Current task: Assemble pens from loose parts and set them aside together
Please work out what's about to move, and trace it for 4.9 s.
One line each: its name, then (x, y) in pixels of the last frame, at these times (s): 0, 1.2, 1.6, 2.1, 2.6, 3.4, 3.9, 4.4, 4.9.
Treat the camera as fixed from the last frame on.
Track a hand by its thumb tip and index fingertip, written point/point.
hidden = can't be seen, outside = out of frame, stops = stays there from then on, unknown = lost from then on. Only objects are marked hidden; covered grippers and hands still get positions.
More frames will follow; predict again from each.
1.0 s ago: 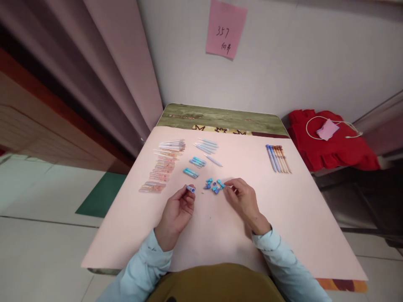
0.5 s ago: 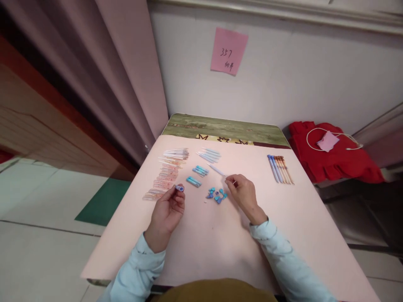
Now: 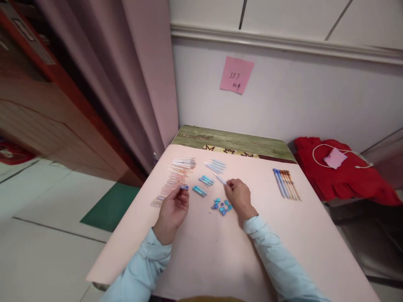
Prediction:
blue pen grip section with refill: (184, 187) (195, 189) (198, 191) (201, 192) (201, 191) (203, 192) (202, 193) (203, 194) (208, 193)
pale blue pen barrel: (222, 181) (224, 196) (229, 201) (226, 201) (223, 202) (223, 201) (222, 204) (223, 205) (224, 206)
left hand: (182, 188)/(183, 186) (189, 188)/(189, 188) (192, 189)/(193, 189) (196, 189)/(197, 190) (195, 189)/(197, 189) (197, 188)/(198, 189) (197, 189)/(198, 189) (199, 190)/(199, 189) (204, 187)/(204, 188)
right hand: (229, 186)/(228, 186) (232, 201)/(230, 200) (235, 204)/(234, 202) (233, 205)/(231, 202) (232, 207)/(231, 202) (231, 207)/(232, 207) (228, 209)/(229, 212) (229, 210)/(229, 212) (226, 211)/(224, 210)

